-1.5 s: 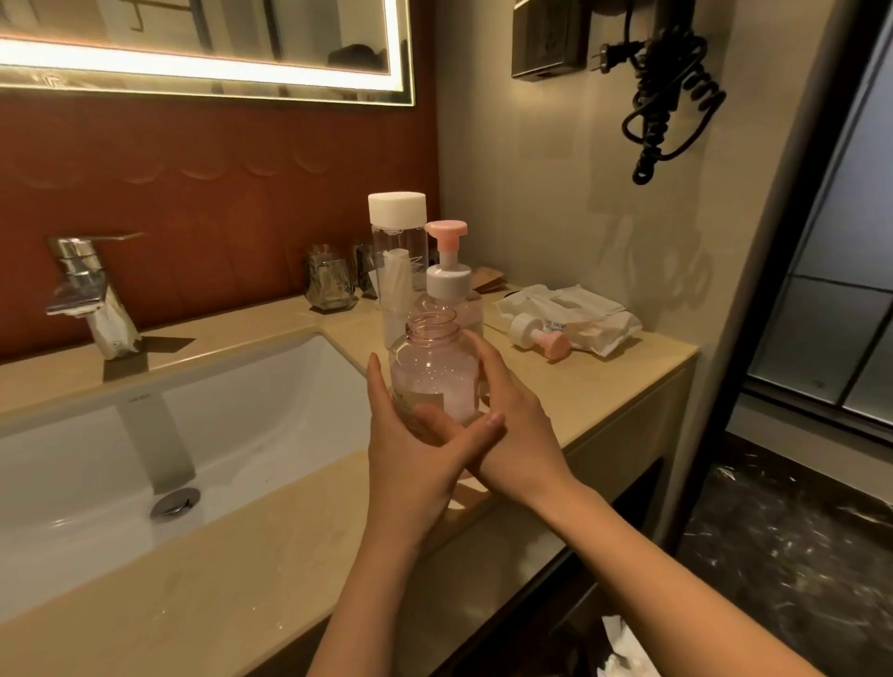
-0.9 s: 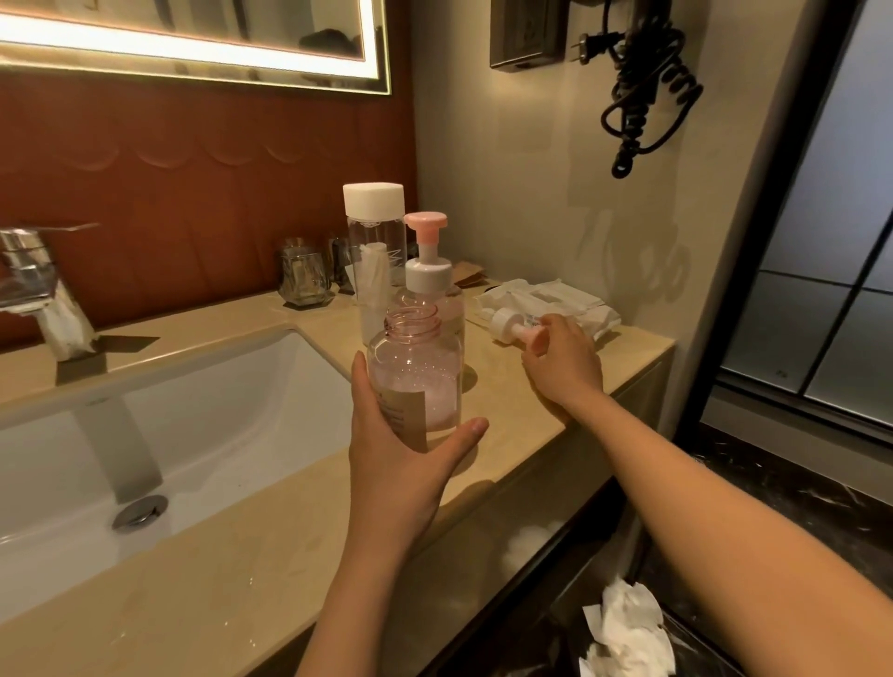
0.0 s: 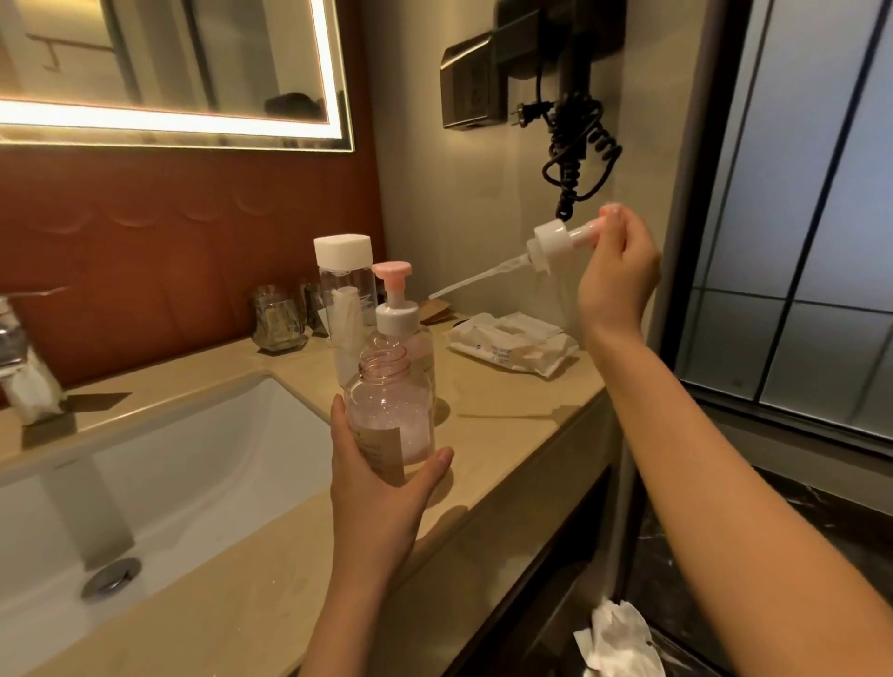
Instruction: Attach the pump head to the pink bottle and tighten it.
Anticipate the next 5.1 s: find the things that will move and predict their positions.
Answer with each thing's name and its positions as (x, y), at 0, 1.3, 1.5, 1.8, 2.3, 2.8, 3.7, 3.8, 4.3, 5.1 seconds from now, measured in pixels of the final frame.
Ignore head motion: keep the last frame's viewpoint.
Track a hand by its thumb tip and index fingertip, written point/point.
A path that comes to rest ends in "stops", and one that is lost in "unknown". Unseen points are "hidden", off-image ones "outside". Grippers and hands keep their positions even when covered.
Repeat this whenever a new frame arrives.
pink pump head with white collar: (561, 241) (372, 300) (374, 306) (374, 330) (377, 334) (374, 332) (374, 333) stops
left hand: (463, 453)/(351, 375) (454, 449)/(348, 378) (453, 449)/(348, 380) (455, 450)/(348, 381) (452, 449)/(350, 382) (451, 448)/(349, 382) (453, 450)/(350, 383) (453, 448)/(350, 384) (445, 443)/(350, 381) (438, 442)/(354, 383)
right hand: (618, 210)/(594, 211) (357, 250)/(356, 240) (353, 253)/(351, 242) (350, 285)/(351, 271) (360, 322)/(380, 260) (357, 350)/(358, 311) (346, 351)/(359, 323) (332, 354)/(365, 312) (359, 351)/(344, 338) (372, 350)/(345, 336)

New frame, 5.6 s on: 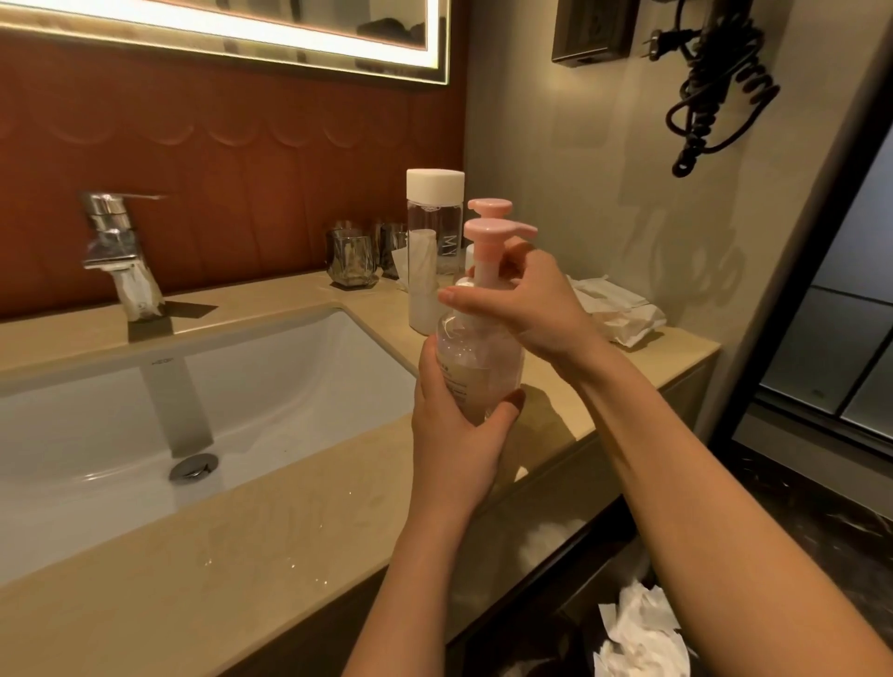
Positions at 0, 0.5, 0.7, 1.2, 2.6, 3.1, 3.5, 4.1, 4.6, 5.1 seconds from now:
pink translucent soap bottle: (480, 359) (484, 357) (483, 358) (484, 362) (485, 365) (552, 368) (560, 330) (550, 315) (559, 321) (560, 353)
pink pump head with white collar: (487, 267) (490, 267) (491, 268) (491, 270) (494, 270) (569, 266) (577, 243) (564, 235) (575, 235) (572, 251)
left hand: (525, 389)/(444, 319) (523, 389)/(446, 318) (525, 392)/(449, 317) (531, 393)/(458, 323) (534, 399)/(462, 328) (567, 434)/(502, 332) (561, 433)/(501, 349) (559, 425)/(501, 351) (533, 443)/(504, 385) (205, 573)/(174, 472)
right hand: (438, 288)/(466, 247) (473, 287)/(454, 270) (461, 295)/(459, 265) (462, 291)/(458, 270) (442, 312)/(457, 272) (506, 363)/(567, 297) (522, 322)/(583, 276) (513, 304)/(575, 264) (532, 329)/(558, 308) (243, 415)/(245, 400)

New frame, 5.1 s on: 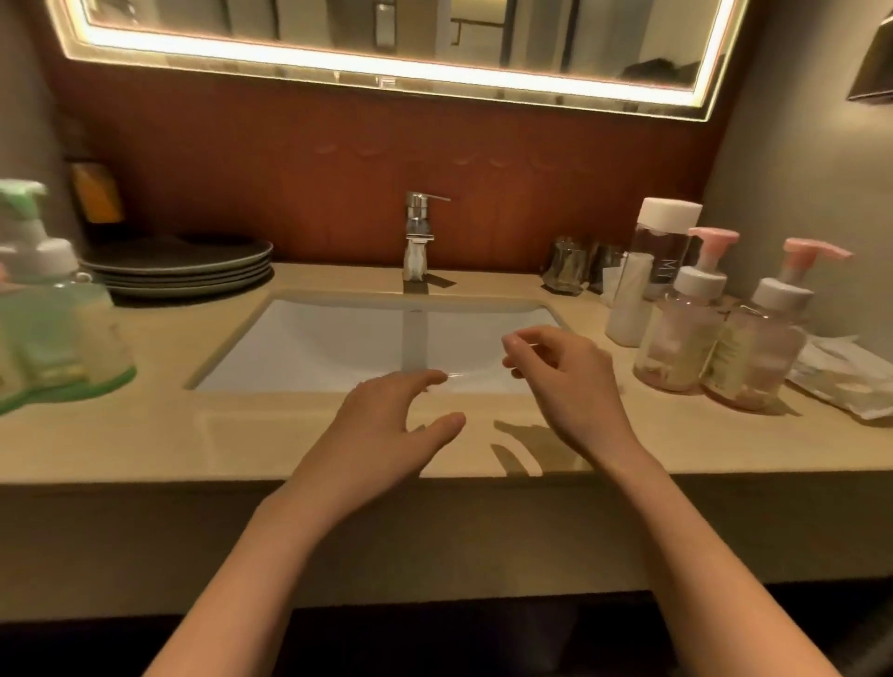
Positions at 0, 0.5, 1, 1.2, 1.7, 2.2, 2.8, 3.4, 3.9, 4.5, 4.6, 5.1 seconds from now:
green soap bottle with pump: (7, 356) (7, 356) (7, 356) (7, 356) outside outside (246, 247) (324, 248) (315, 240) stops
green soap bottle with pump: (67, 324) (67, 324) (67, 324) (67, 324) (77, 322) (95, 337) (304, 255) (363, 253) (358, 238) stops
tall clear bottle with white cap: hidden outside outside outside outside outside outside outside outside outside outside (13, 246)
left hand: (470, 406)/(460, 353) (305, 274)/(307, 256) (167, 230)/(175, 241) (64, 251)/(60, 249) outside outside (247, 209)/(231, 179) (321, 216)/(310, 197) (316, 237)/(286, 219) (27, 255)/outside outside (63, 241)/(5, 240)
right hand: (505, 333)/(500, 329) (283, 246)/(279, 265) (131, 212)/(132, 236) (81, 229)/(76, 232) (13, 256)/(20, 213) (26, 272)/(68, 250) (271, 210)/(295, 195) (339, 211)/(364, 208) (312, 218)/(348, 226) (76, 271)/(124, 258) (19, 288)/(66, 265) (2, 340)/(58, 295)

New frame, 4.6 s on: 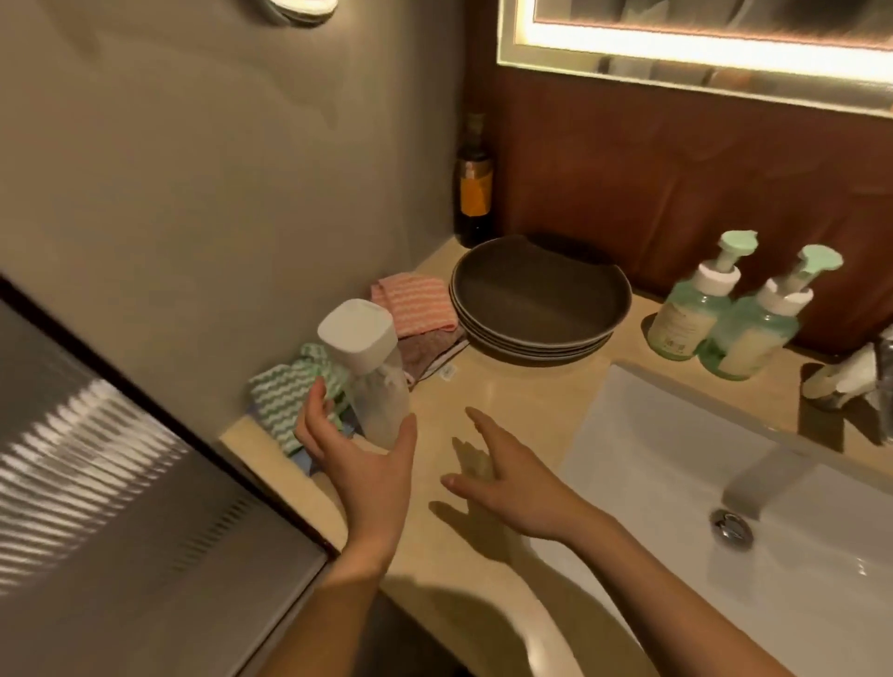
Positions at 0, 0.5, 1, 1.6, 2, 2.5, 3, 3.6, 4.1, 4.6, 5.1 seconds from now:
tall clear bottle with white cap: (371, 374) (427, 362) (532, 334) (527, 364) stops
left hand: (412, 417)/(329, 378) (465, 385)/(423, 356) (562, 354)/(518, 322) (583, 461)/(572, 427) outside outside unknown
right hand: (435, 471)/(460, 398) (416, 498)/(447, 412) (502, 439)/(534, 383) (646, 479)/(643, 459) outside unknown

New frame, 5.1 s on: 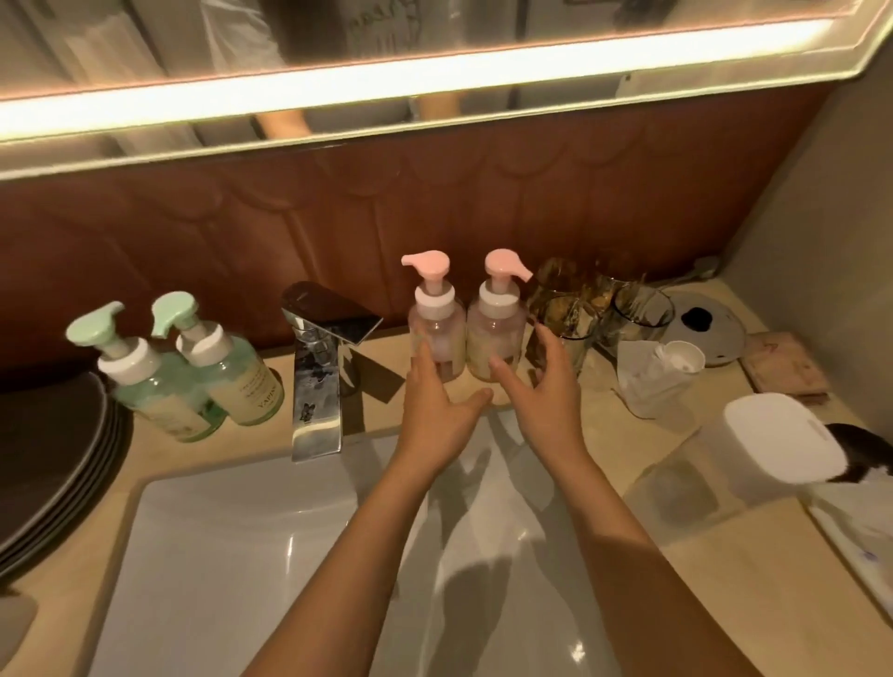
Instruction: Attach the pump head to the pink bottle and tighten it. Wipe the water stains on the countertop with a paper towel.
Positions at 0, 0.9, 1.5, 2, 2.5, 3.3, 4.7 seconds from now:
tall clear bottle with white cap: (726, 472) (724, 479) (612, 353) stops
left hand: (502, 383)/(445, 324) (630, 590)/(595, 510) (600, 560)/(569, 497) (643, 595)/(623, 538) (753, 671)/outside outside (831, 640)/(851, 642)
right hand: (491, 356)/(531, 319) (655, 505)/(750, 461) (572, 377)/(633, 350) (615, 462)/(654, 429) outside outside (856, 530)/(870, 540)

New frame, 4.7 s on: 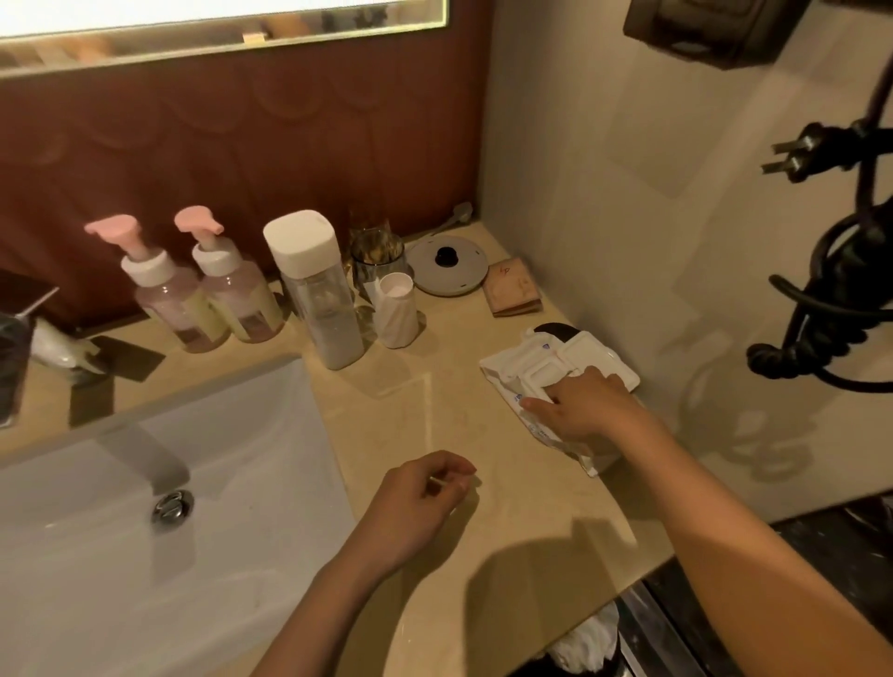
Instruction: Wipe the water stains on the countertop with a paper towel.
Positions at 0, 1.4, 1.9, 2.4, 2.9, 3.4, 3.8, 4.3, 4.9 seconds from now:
white soft pack of paper towels: (555, 388) (531, 404) (536, 404) (543, 412) (574, 416) stops
white paper towel: hidden hidden hidden (597, 377) (530, 475) (415, 607) (400, 598) (407, 606) (410, 604)
left hand: (468, 475)/(481, 472) (545, 461)/(551, 425) (534, 463)/(545, 427) (546, 465)/(557, 429) (531, 463)/(543, 467) (434, 605)/(438, 591) (403, 573)/(407, 589) (391, 551)/(403, 600) (405, 557)/(415, 598)
right hand: (522, 395)/(551, 403) (557, 422)/(546, 432) (553, 413)/(552, 403) (607, 377)/(631, 369) (538, 471)/(536, 445) (387, 596)/(383, 621) (455, 577)/(444, 577) (409, 605)/(400, 567) (396, 606)/(388, 568)

